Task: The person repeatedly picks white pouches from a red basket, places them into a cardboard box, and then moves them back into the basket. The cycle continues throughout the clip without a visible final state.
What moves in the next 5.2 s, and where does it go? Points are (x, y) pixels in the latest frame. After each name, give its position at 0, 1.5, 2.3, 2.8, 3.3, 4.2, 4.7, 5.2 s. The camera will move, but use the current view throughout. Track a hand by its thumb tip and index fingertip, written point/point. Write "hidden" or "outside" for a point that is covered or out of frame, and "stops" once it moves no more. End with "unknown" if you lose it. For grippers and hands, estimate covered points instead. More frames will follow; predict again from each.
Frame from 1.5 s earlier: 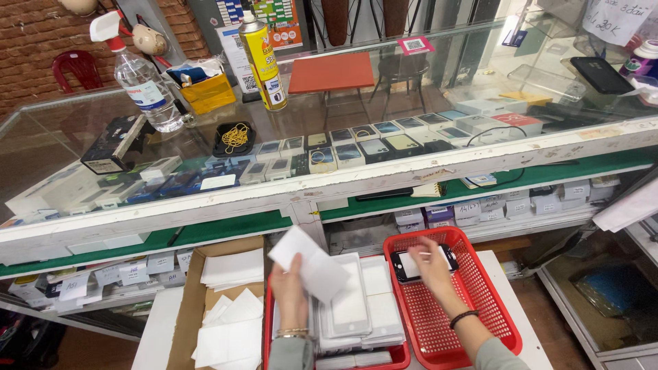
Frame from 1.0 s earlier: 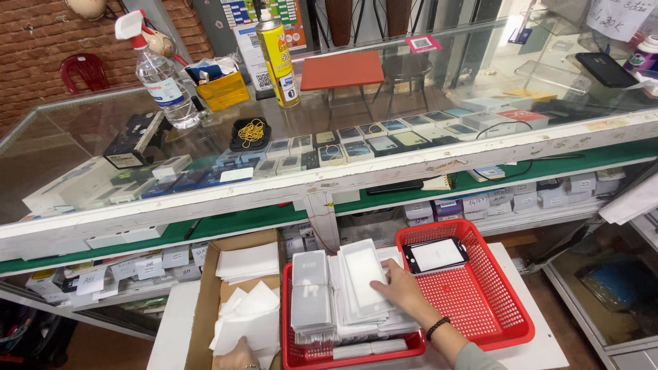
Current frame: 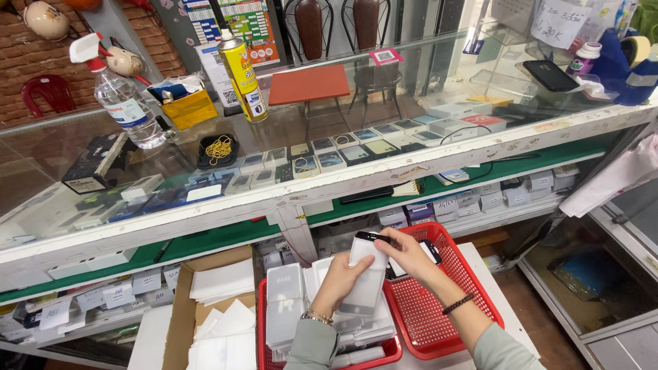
white pouch: (364, 275) (330, 266) (229, 323) stops
black-framed screen glass: (372, 239) (406, 252) stops
white pouch: hidden hidden (335, 294) (335, 294) (335, 294) (346, 279) (340, 255) (356, 268)
black-framed screen glass: hidden hidden hidden hidden hidden hidden (330, 222) (364, 232)
left hand: (371, 256)/(373, 260) (328, 256)/(325, 252) (229, 276)/(177, 291) (250, 232)/(235, 227) (211, 254)/(228, 238) (319, 261)/(299, 252) (336, 244)/(345, 246) (364, 256)/(361, 262)
right hand: (377, 242)/(374, 241) (420, 234)/(420, 237) (322, 268)/(315, 260) outside (290, 361)/(292, 357) (349, 273)/(359, 277) (350, 279)/(344, 276) (365, 237)/(366, 240)

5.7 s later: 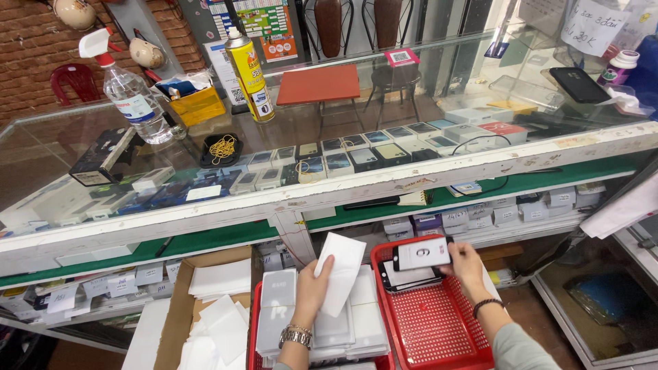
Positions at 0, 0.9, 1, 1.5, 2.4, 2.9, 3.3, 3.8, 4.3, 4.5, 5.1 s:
white pouch: (338, 272) (223, 304) (219, 324) (214, 344) (214, 344) (214, 344) (214, 344) hidden hidden hidden hidden
black-framed screen glass: (423, 254) (411, 271) (411, 271) (411, 271) (411, 271) hidden hidden hidden hidden hidden hidden
white pouch: hidden (331, 302) (332, 302) (349, 285) (361, 299) (333, 289) (284, 287) (216, 347) stops
black-framed screen glass: hidden hidden hidden hidden (370, 257) (412, 264) (405, 271) (416, 274) stops
white pouch: hidden hidden hidden hidden hidden hidden (333, 298) (335, 292) (337, 269) (350, 269) (365, 300)
left hand: (334, 256)/(334, 265) (220, 301)/(213, 309) (215, 321)/(208, 331) (309, 256)/(274, 241) (373, 276)/(375, 280) (320, 259)/(323, 262) (279, 276)/(275, 268) (220, 331)/(160, 352) (335, 245)/(341, 241) (350, 256)/(357, 253) (378, 286)/(379, 287)
right hand: (446, 235)/(443, 239) (327, 294)/(355, 286) (325, 300)/(353, 284) (355, 266)/(356, 268) (376, 252)/(373, 251) (430, 247)/(426, 249) (403, 252)/(427, 234) (335, 298)/(354, 274) (353, 286)/(349, 276) (362, 286)/(356, 276) (398, 220)/(395, 226)

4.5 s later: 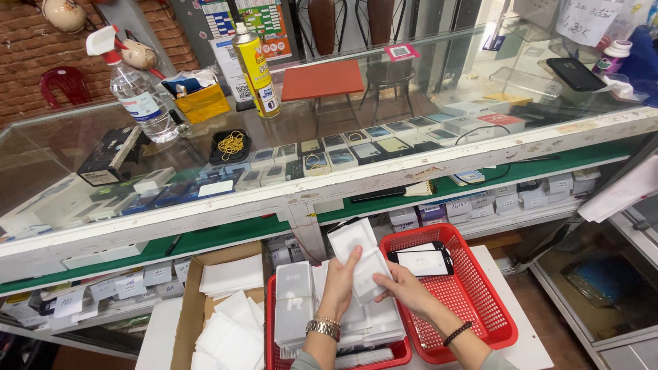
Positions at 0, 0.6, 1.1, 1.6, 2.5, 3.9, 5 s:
white pouch: (361, 259) (377, 288) (356, 286) (334, 286) (228, 348) stops
black-framed screen glass: hidden (397, 241) (423, 262) (419, 258) (423, 257) (423, 257) hidden
white pouch: hidden hidden hidden hidden (370, 280) (360, 268) (362, 280)
black-framed screen glass: hidden hidden hidden hidden hidden (361, 228) (417, 254)
left hand: (360, 246)/(366, 243) (388, 274)/(389, 276) (361, 266)/(362, 270) (335, 269)/(333, 264) (273, 266)/(226, 260) (368, 249)/(371, 250) (355, 266)/(356, 262)
right hand: (373, 275)/(365, 267) (406, 209)/(402, 215) (434, 252)/(432, 251) (438, 245)/(422, 242) (375, 276)/(394, 262) (371, 236)/(371, 229) (427, 247)/(423, 246)

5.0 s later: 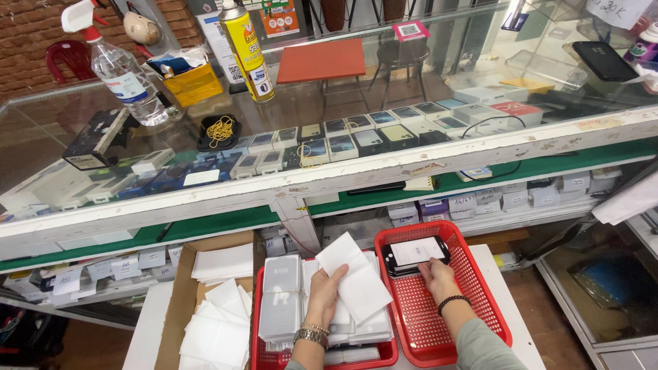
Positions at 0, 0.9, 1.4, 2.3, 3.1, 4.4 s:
white pouch: (354, 276) (215, 312) (221, 344) (221, 344) (221, 344) hidden
white pouch: hidden (352, 281) (374, 277) (373, 283) (334, 279) (221, 340)
black-framed screen glass: hidden hidden hidden (384, 240) (414, 254) (416, 259)
left hand: (349, 261)/(350, 256) (245, 290)/(178, 284) (363, 259)/(352, 249) (383, 274)/(385, 276) (329, 261)/(324, 251) (341, 248)/(348, 246)
right hand: (427, 243)/(423, 242) (350, 277)/(376, 242) (368, 261)/(379, 241) (388, 234)/(382, 230) (415, 253)/(444, 239) (347, 251)/(351, 230)

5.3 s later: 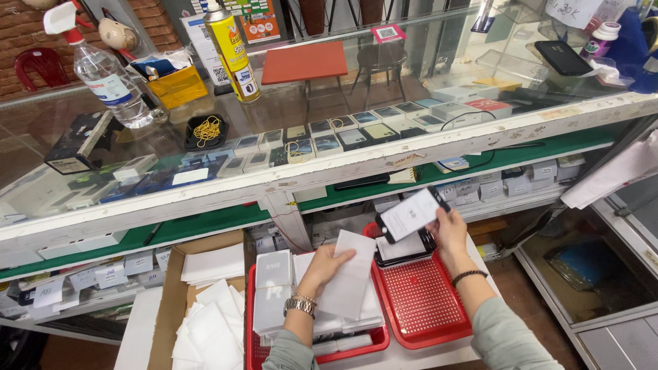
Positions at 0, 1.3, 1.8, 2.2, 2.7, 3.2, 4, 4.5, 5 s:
white pouch: (347, 274) (205, 330) (212, 347) stops
black-framed screen glass: (410, 215) (398, 245) stops
bundle of white pouches: hidden (359, 279) (357, 281) (354, 272) (335, 275) (296, 258) (348, 271) (356, 290) (353, 304)
yellow rubber band: hidden (355, 276) (358, 277) (355, 268) (340, 268) (334, 208) hidden hidden hidden
white pouch: hidden hidden hidden hidden hidden hidden hidden (318, 268) (349, 257)
left hand: (360, 248)/(360, 252) (219, 300)/(164, 307) (341, 263)/(335, 250) (345, 244)/(318, 235) (340, 243)/(342, 242) (285, 235)/(292, 231) (349, 248)/(335, 235) (316, 248)/(314, 242) (345, 236)/(350, 236)
right hand: (432, 200)/(430, 205) (355, 275)/(376, 258) (352, 268)/(371, 261) (354, 262)/(359, 250) (342, 278)/(347, 273) (328, 206)/(331, 202) (361, 268)/(363, 254) (364, 268)/(365, 269) (360, 276)/(352, 268)

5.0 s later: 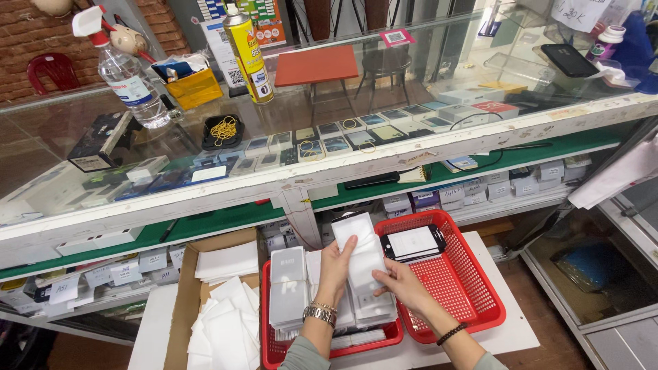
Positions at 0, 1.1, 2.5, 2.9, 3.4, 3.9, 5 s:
white pouch: (361, 254) (359, 267) (217, 328) (233, 335) (233, 335) (233, 335) hidden
white pouch: hidden hidden (387, 258) (349, 250) (366, 264) (351, 260) (231, 343)
black-framed screen glass: hidden hidden hidden hidden (369, 241) (412, 241) (416, 240)
left hand: (357, 233)/(361, 233) (367, 245)/(367, 249) (239, 296)/(183, 286) (350, 228)/(355, 225) (374, 254)/(377, 255) (348, 241)/(346, 246) (276, 251)/(243, 236)
right hand: (371, 272)/(363, 265) (435, 222)/(433, 224) (385, 239)/(396, 232) (360, 255)/(356, 251) (384, 237)/(383, 225) (433, 225)/(431, 225) (379, 260)/(391, 245)

